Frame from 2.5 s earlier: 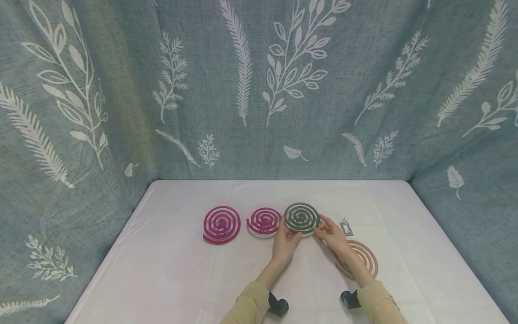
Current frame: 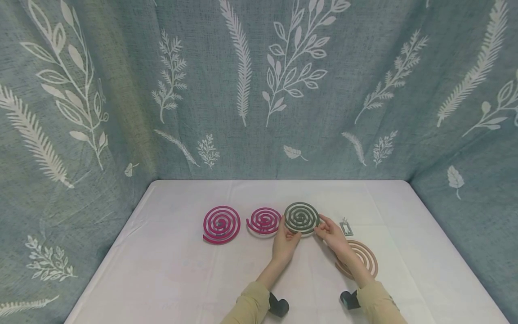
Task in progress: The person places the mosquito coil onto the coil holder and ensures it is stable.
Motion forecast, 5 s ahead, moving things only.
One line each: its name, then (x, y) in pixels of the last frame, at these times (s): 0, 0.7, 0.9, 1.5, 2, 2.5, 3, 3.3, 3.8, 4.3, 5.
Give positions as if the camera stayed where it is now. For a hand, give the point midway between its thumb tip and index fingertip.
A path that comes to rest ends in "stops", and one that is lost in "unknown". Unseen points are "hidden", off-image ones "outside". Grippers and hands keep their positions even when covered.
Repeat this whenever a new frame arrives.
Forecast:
left hand: (280, 222) (281, 222) (281, 222) (281, 222) (281, 223) (287, 224) (310, 227) (322, 238) (326, 251) stops
right hand: (306, 219) (306, 219) (306, 219) (306, 219) (307, 219) (312, 216) (331, 221) (349, 236) (359, 253) (357, 260) (354, 260)

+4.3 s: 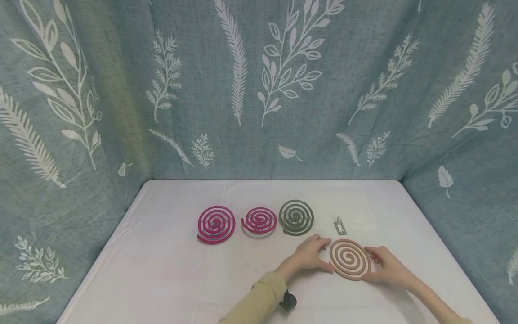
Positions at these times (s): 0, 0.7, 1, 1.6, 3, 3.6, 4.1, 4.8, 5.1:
tan mosquito coil: (350, 259) (349, 259) (349, 259) (348, 257) (349, 218) (346, 211) (343, 217) (340, 218) (339, 219)
left hand: (320, 251) (322, 252) (322, 253) (321, 251) (321, 219) (320, 215) (319, 221) stops
right hand: (350, 259) (347, 259) (347, 259) (346, 255) (354, 220) (350, 215) (349, 220) (345, 219) (344, 219)

